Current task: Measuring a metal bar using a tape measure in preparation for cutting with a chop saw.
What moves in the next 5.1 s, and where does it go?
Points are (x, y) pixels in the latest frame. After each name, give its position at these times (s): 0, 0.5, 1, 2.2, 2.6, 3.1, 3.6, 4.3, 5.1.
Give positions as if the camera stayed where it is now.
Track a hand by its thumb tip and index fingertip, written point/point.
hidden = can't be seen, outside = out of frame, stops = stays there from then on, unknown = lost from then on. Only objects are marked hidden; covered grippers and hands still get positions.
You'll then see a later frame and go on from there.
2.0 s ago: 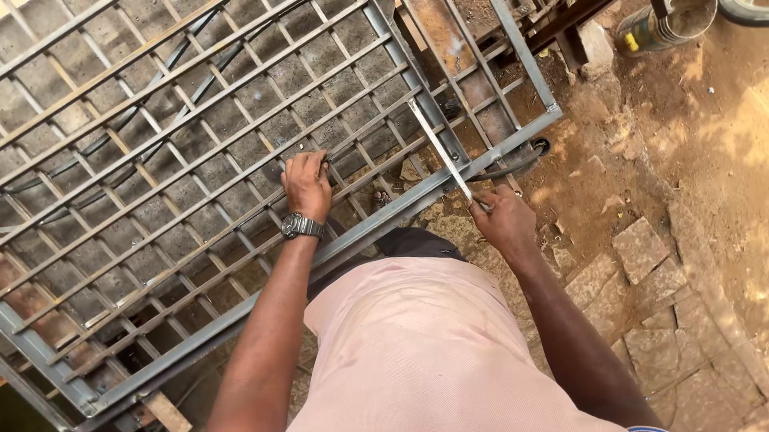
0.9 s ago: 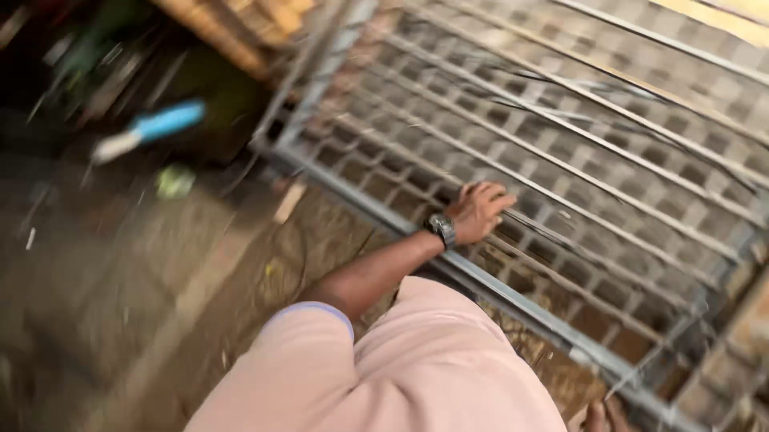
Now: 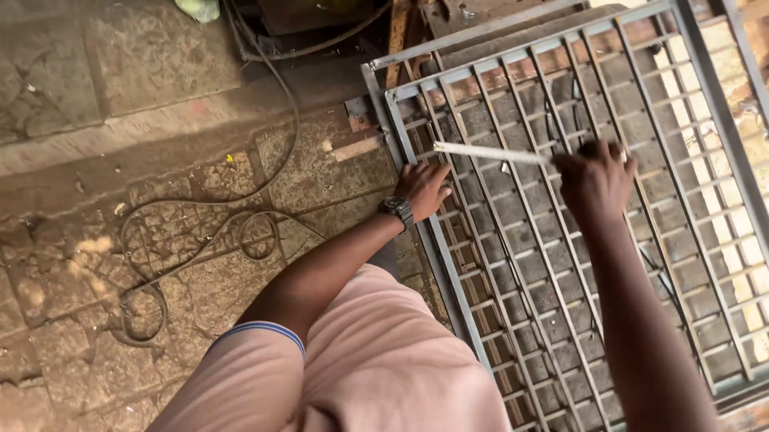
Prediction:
tape measure: (574, 161) (512, 60) (510, 57) (539, 57) (536, 54) (551, 50) (397, 154) (397, 133) (398, 144)
thin square steel bar: (490, 282) (481, 266) (486, 264) (475, 259) (477, 263) (473, 258) (497, 275) stops
thin square steel bar: (514, 264) (514, 264) (514, 264) (514, 264) (514, 264) (514, 264) (526, 260) (527, 253) (527, 253)
left hand: (447, 190)/(447, 167) (451, 167)/(448, 151) (452, 148)/(450, 145) (466, 124)/(462, 135) (469, 127)/(466, 133) (471, 116)/(457, 128) (487, 55)/(491, 58) (485, 64)/(482, 66) (488, 63)/(489, 65)
right hand: (563, 156)/(556, 165) (505, 68)/(494, 70) (502, 66)/(494, 66) (527, 64)/(520, 62) (527, 63)/(519, 62) (537, 56)/(534, 55) (405, 141)/(406, 146) (404, 121)/(409, 132) (409, 134)/(417, 141)

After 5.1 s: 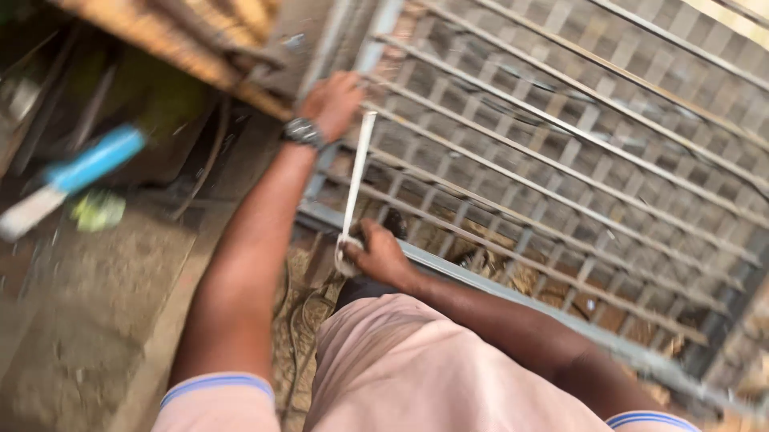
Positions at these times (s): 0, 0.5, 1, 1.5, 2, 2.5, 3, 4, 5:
tape measure: (347, 256) (670, 394) (707, 413) (705, 398) (711, 399) (708, 398) (716, 408) (724, 374) (672, 352)
thin square steel bar: (529, 222) (529, 222) (560, 210) (560, 202) (560, 202) (553, 199) stops
thin square steel bar: (547, 192) (547, 192) (547, 192) (547, 192) (547, 192) (547, 192) (556, 171) (555, 176) (581, 174)
left hand: (349, 104)/(352, 104) (606, 235)/(629, 219) (692, 280)/(705, 270) (694, 269)/(694, 261) (698, 268)/(703, 259) (692, 265)/(698, 257) (684, 239)/(696, 225) (655, 205)/(658, 201) (648, 189)/(648, 183)
right hand: (348, 241)/(360, 232) (660, 388)/(670, 383) (707, 412)/(709, 405) (704, 399)/(703, 391) (712, 397)/(711, 391) (711, 398)/(709, 390) (719, 404)/(715, 395) (727, 372)/(725, 366) (675, 337)/(679, 336)

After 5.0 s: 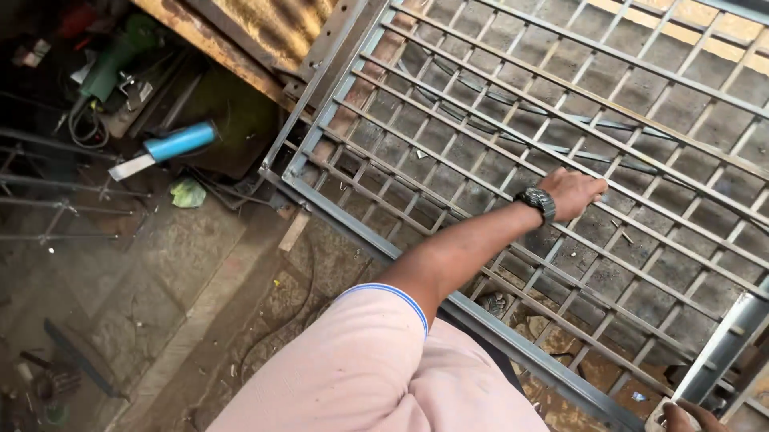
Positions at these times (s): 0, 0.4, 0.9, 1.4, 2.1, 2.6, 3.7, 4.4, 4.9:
tape measure: (663, 416) (668, 410) (681, 409) (670, 409) (325, 198) (309, 165) (337, 180) (605, 398) outside
thin square steel bar: (541, 180) (513, 161) (525, 168) (510, 158) (535, 166) (524, 167) (514, 169) stops
thin square steel bar: (555, 156) (555, 156) (555, 156) (555, 156) (555, 156) (555, 156) (555, 156) (516, 141) (524, 145)
left hand: (596, 193)/(599, 190) (609, 224)/(608, 211) (598, 207)/(598, 198) (590, 212)/(604, 192) (348, 83)/(355, 67) (359, 78)/(364, 70) (370, 74)/(371, 47) (603, 181)/(630, 155) (600, 178)/(606, 173)
right hand: (666, 396)/(678, 400) (682, 416)/(696, 417) (682, 403)/(685, 401) (665, 401)/(678, 392) (324, 185)/(336, 184) (308, 154)/(323, 156) (339, 170)/(352, 168) (588, 385)/(599, 379) outside

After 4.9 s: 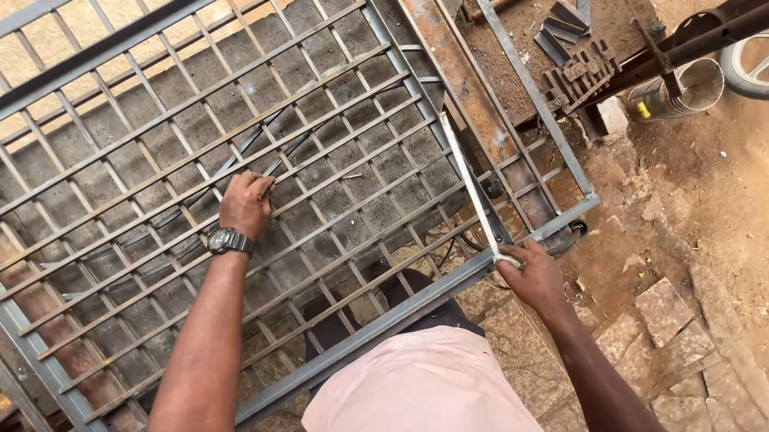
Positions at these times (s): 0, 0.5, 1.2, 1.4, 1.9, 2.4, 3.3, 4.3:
tape measure: (507, 262) (504, 239) (498, 226) (497, 223) (491, 220) (491, 222) (492, 221) (487, 235)
left hand: (274, 187)/(272, 181) (268, 181)/(273, 175) (271, 173)/(267, 169) (268, 169)/(265, 170) (276, 176)/(266, 167) (274, 175)/(266, 169) (276, 174)/(268, 169) (269, 176)/(260, 166)
right hand: (498, 264)/(502, 250) (499, 240)/(500, 228) (492, 228)/(497, 213) (491, 225)/(494, 211) (484, 220)/(489, 209) (485, 223)/(489, 213) (487, 221)/(491, 213) (484, 237)/(487, 224)

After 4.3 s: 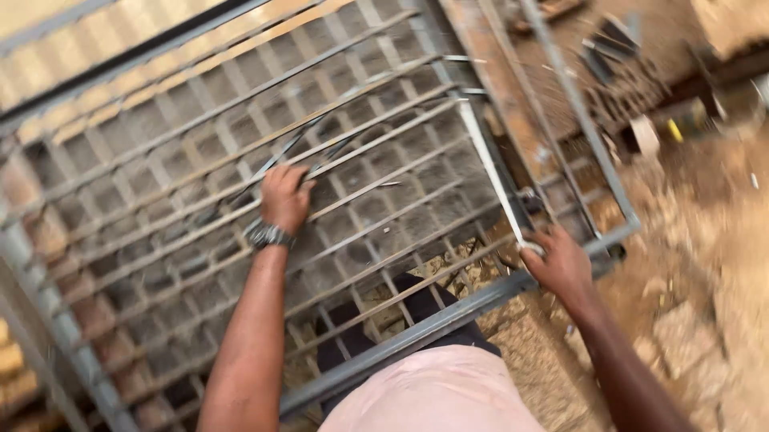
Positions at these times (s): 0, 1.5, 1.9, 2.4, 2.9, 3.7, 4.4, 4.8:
tape measure: (530, 252) outside outside (331, 348) (509, 264) (534, 238) (533, 209) (531, 209)
thin square steel bar: (252, 190) (252, 190) (252, 190) (252, 190) (252, 204) (263, 184) (261, 174) (262, 172)
left hand: (315, 180)/(307, 169) (68, 316)/(59, 311) (58, 323)/(50, 319) (96, 304)/(42, 295) (309, 176)/(300, 162) (306, 158)/(297, 151) stops
right hand: (527, 253)/(530, 240) outside outside (324, 343)/(327, 327) (501, 255)/(505, 244) (529, 233)/(530, 223) (527, 207)/(532, 198) (527, 208)/(530, 200)

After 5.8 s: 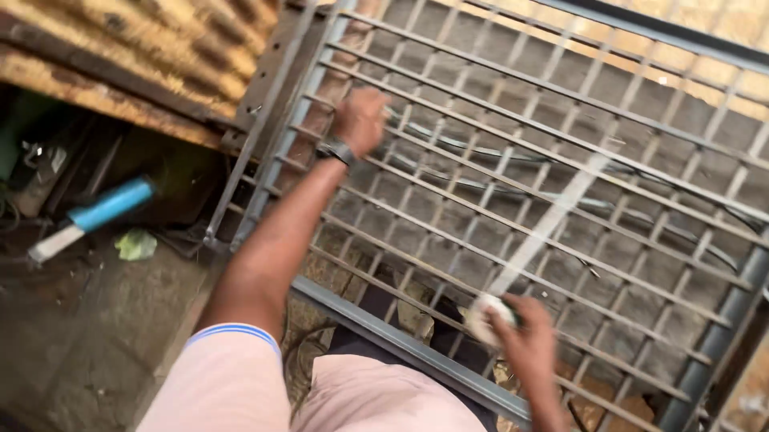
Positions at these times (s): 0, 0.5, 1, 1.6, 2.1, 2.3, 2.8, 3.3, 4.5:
tape measure: (488, 318) (278, 229) (274, 201) (272, 204) (480, 311) (592, 373) (657, 398) (703, 394) (702, 379)
thin square steel bar: (526, 166) (499, 138) (496, 130) (519, 138) (490, 144) stops
thin square steel bar: (538, 146) (538, 146) (538, 146) (538, 146) (538, 146) (504, 115) (514, 119) (518, 116) (518, 111)
left hand: (381, 115)/(387, 99) (317, 71)/(324, 58) (321, 63)/(323, 52) (319, 62)/(320, 51) (408, 78)/(406, 50) (515, 124)/(523, 99) (545, 131)/(547, 122) (548, 119)/(538, 120) (558, 113)/(543, 113)
right hand: (491, 312)/(503, 298) (272, 217)/(287, 213) (269, 188)/(286, 188) (268, 194)/(283, 190) (479, 301)/(492, 295) (587, 359)/(598, 357) (662, 388)/(669, 385) (705, 387)/(716, 383) (703, 370)/(714, 369)

